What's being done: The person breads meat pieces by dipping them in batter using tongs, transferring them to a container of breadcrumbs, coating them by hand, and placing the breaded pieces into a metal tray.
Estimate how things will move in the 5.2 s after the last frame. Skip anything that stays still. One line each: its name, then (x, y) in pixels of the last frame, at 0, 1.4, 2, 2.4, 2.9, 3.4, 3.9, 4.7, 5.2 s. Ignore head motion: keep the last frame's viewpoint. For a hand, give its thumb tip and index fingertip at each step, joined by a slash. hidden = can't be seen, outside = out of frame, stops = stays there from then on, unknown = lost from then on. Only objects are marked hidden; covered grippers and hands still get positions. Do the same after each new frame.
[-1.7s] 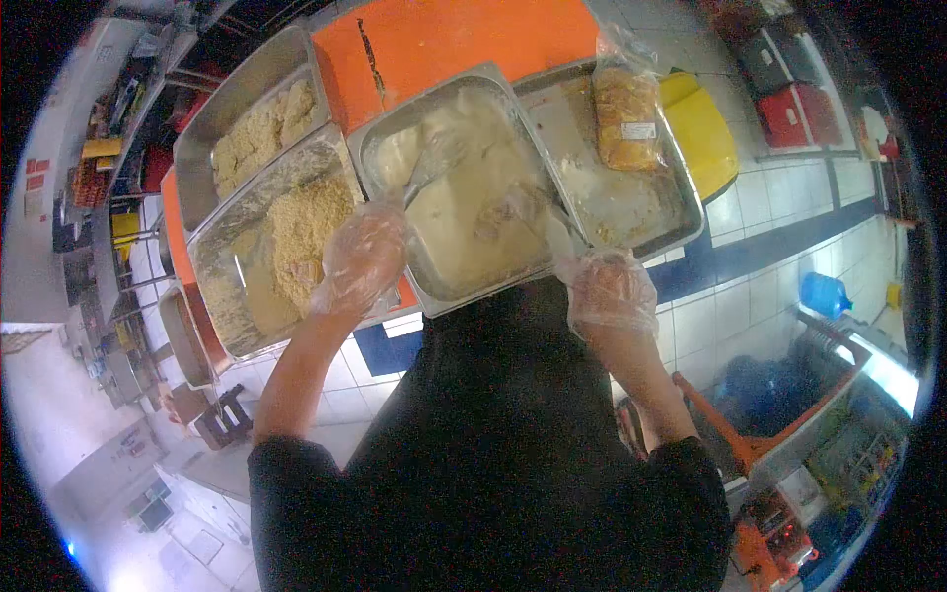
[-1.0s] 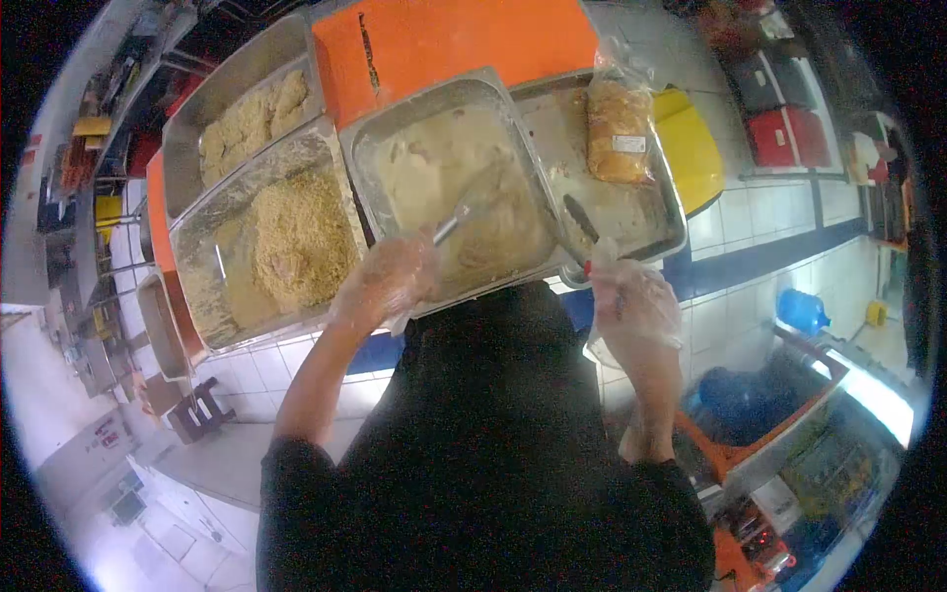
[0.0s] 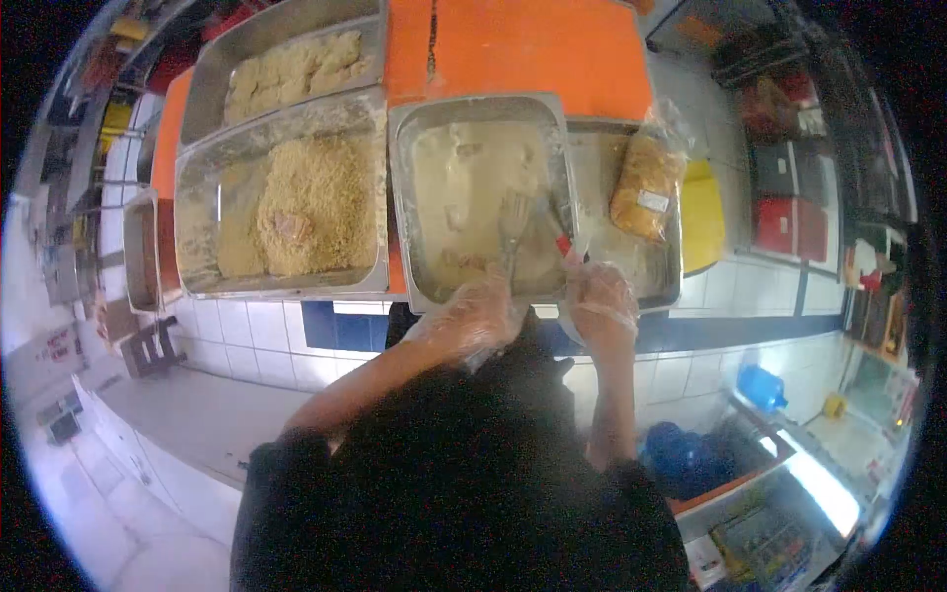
metal whisk: (509, 246) (493, 228) stops
metal tongs with red handle: (562, 241) hidden (559, 222) stops
heap of breadcrumbs: (315, 207) (273, 198) (268, 206) (282, 207) (289, 204) (269, 195) (263, 194) (291, 190) (305, 207)
left hand: (521, 303)/(501, 268) (283, 234)/(290, 216) (248, 195)/(261, 179) (251, 224)/(255, 201) (260, 237)/(270, 225) (233, 241)/(242, 228) (238, 231)/(248, 219) (304, 198)/(314, 179) (297, 192)/(296, 170)
right hand: (573, 284)/(583, 274) (487, 253)/(478, 214) (294, 210)/(292, 198) (321, 240)/(323, 227) (312, 243)/(314, 229) (316, 219)/(311, 202) (293, 219)/(302, 213) (284, 198)/(279, 176) (323, 187)/(322, 158)

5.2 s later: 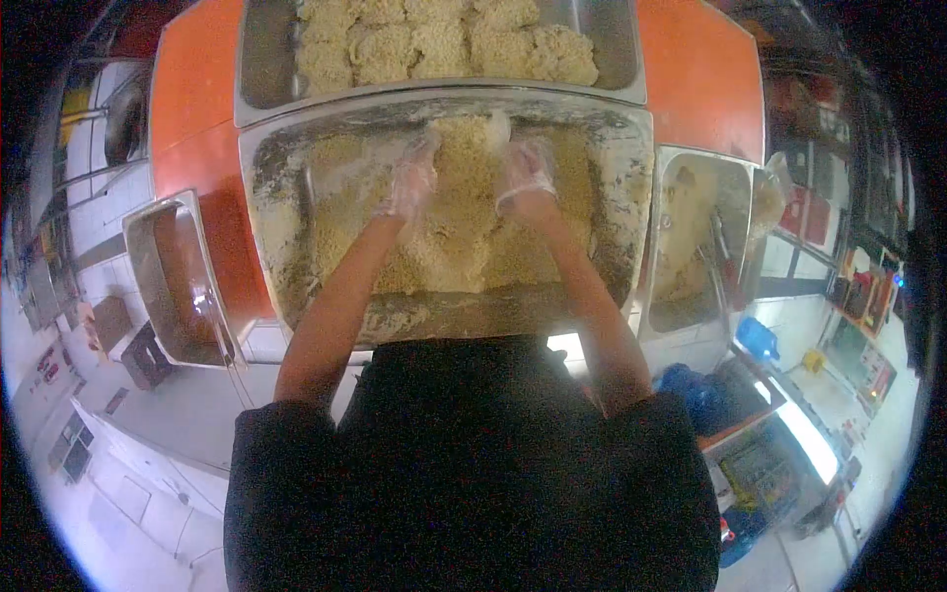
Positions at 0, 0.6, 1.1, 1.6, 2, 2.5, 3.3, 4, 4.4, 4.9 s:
left hand: (430, 177)/(427, 147) (485, 212)/(488, 190) (481, 213)/(481, 196) (394, 217)/(398, 186) (421, 199)/(427, 172) (346, 227)/(364, 214) (418, 257)/(413, 236) (473, 202)/(481, 178) (465, 213)/(473, 185) (425, 180)/(425, 143)
right hand: (509, 188)/(508, 151) (460, 212)/(454, 187) (460, 210)/(456, 191) (519, 227)/(513, 214) (502, 205)/(497, 183) (535, 250)/(544, 221) (477, 260)/(480, 236) (433, 218)/(418, 189) (440, 217)/(432, 182) (497, 192)/(493, 156)

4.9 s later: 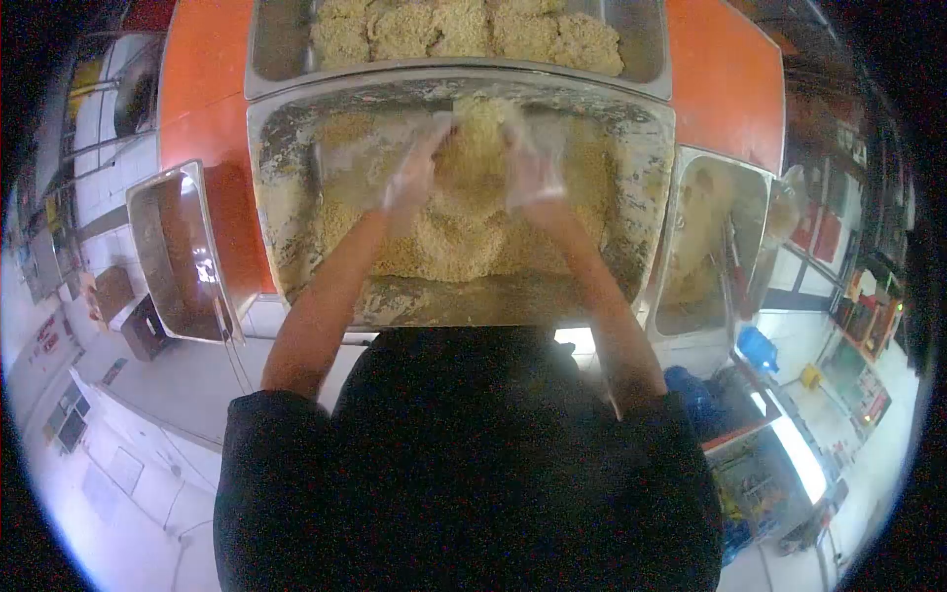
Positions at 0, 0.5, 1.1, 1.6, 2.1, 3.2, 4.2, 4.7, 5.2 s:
left hand: (438, 162)/(440, 124) (486, 189)/(502, 161) (475, 204)/(481, 177) (413, 242)/(411, 215) (499, 187)/(509, 165) (408, 192)/(419, 158) (391, 223)/(403, 219) (419, 220)/(417, 195) (491, 170)/(506, 144)
right hand: (511, 179)/(510, 142) (454, 188)/(445, 153) (500, 199)/(510, 166) (504, 239)/(515, 206) (449, 185)/(450, 149) (518, 210)/(505, 178) (527, 255)/(523, 243) (530, 218)/(533, 204) (442, 175)/(444, 154)

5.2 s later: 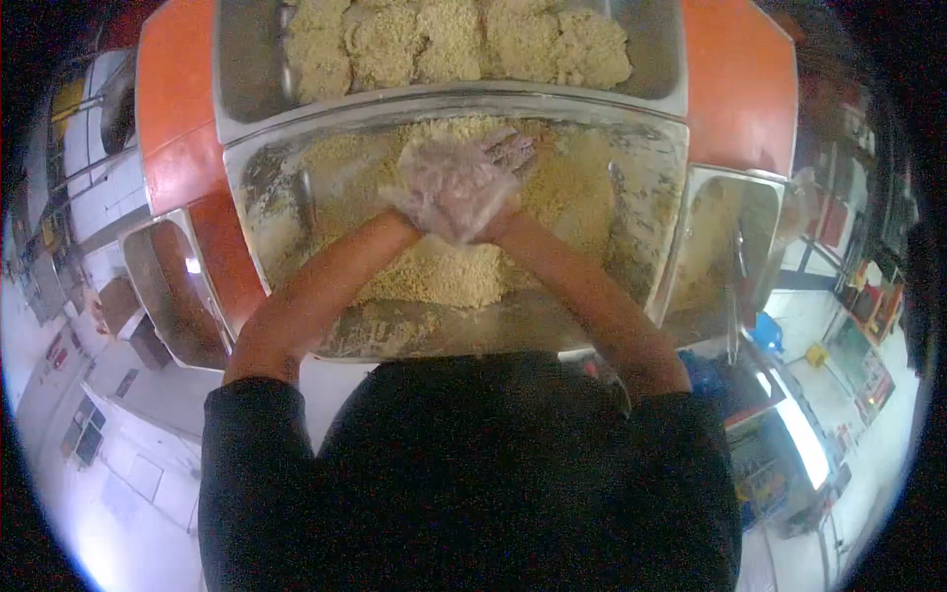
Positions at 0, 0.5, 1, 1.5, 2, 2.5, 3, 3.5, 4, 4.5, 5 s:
meat piece: hidden hidden (460, 191) (436, 210) (465, 208) hidden hidden hidden hidden hidden hidden
heap of breadcrumbs: (456, 207) (454, 207) (459, 211) (448, 215) (451, 208) (461, 213) (452, 207) (474, 217) (471, 203) (458, 213) (462, 203)
left hand: (491, 193)/(506, 163) (483, 199)/(494, 166) (408, 232)/(403, 198) (396, 242)/(402, 219) (383, 232)/(390, 213) (439, 264)/(445, 231) (427, 286)/(429, 256) (451, 255)/(450, 212) (512, 199)/(525, 158) (508, 213)/(513, 162) (417, 244)/(413, 212)
right hand: (439, 203)/(440, 179) (433, 193)/(438, 167) (503, 180)/(504, 171) (447, 230)/(455, 202) (501, 229)/(498, 208) (522, 248)/(520, 236) (517, 291)/(513, 268) (526, 238)/(533, 209) (453, 191)/(448, 159) (504, 172)/(523, 144) (509, 180)/(505, 165)

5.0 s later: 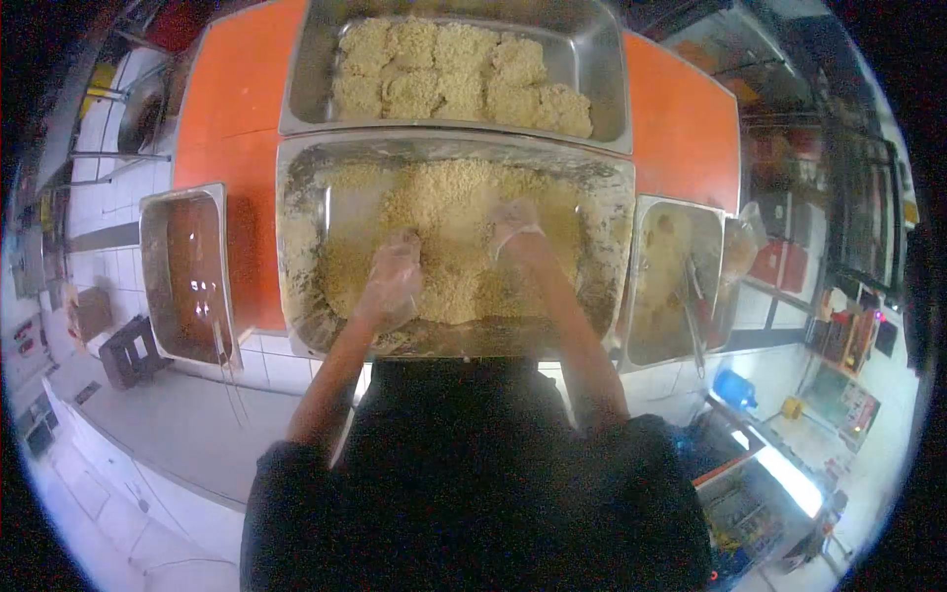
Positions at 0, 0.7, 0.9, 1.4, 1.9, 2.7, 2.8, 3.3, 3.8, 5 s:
meat piece: hidden (444, 240) (441, 247) (464, 241) (493, 230) (562, 58) (565, 60) (572, 65) stops
heap of breadcrumbs: (456, 232) (452, 230) (447, 232) (447, 232) (450, 238) (446, 234) (445, 232) (468, 230) (478, 237) (520, 253)
left hand: (415, 264)/(414, 237) (408, 253)/(409, 234) (402, 247)/(405, 234) (395, 244)/(393, 242) (393, 263)/(392, 247) (393, 278)/(396, 260) (392, 275)/(395, 258) (448, 281)/(450, 252) (536, 336)/(537, 318) (702, 367)/(695, 356)
right hand: (494, 220)/(491, 208) (452, 253)/(472, 230) (442, 268)/(452, 241) (484, 249)/(484, 244) (520, 246)/(522, 218) (570, 37)/(566, 38) (575, 40)/(574, 39) (496, 255)/(491, 237) (470, 243)/(470, 227) (720, 333)/(719, 335)

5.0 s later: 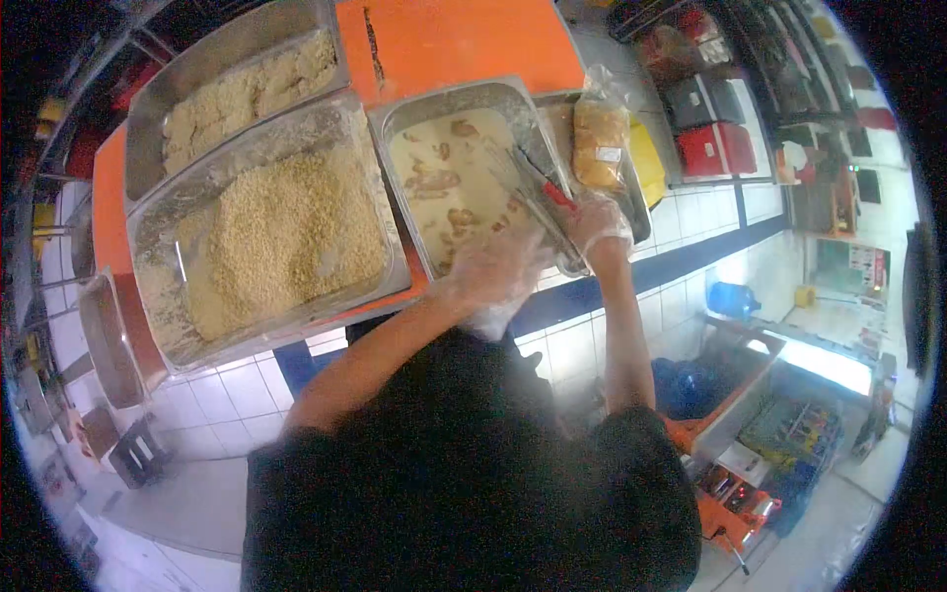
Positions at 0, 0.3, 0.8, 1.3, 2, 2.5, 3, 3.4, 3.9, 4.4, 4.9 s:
metal whisk: (545, 219) (536, 209) (434, 177) (476, 196) (474, 204) (432, 207) (450, 237) (448, 250) (441, 240) (456, 244) (445, 255)
metal tongs with red handle: (555, 192) (556, 192) (551, 197) (547, 172) (589, 225) (553, 231) (512, 182) (523, 168) (556, 186) (555, 200) (541, 203)
meat piece: (435, 182) (435, 182) hidden hidden hidden hidden (500, 161) (464, 133) (472, 152) (473, 161) hidden
left hand: (535, 251)/(524, 242) (565, 235)/(550, 239) (430, 210)/(416, 209) (461, 223)/(450, 221) (462, 216)/(450, 215) (421, 223)/(409, 224) (431, 262)/(426, 263) (423, 277)/(417, 276) (416, 272)/(410, 267) (434, 283)/(431, 276) (421, 298)/(414, 290)
right hand: (569, 203)/(580, 210) (575, 208)/(586, 210) (572, 212)/(583, 217) (572, 185)/(581, 193) (617, 249)/(627, 251) (579, 241)/(586, 249) (524, 199)/(529, 201) (527, 185)/(534, 178) (558, 206)/(557, 203) (557, 212)/(564, 211) (545, 217)/(548, 211)

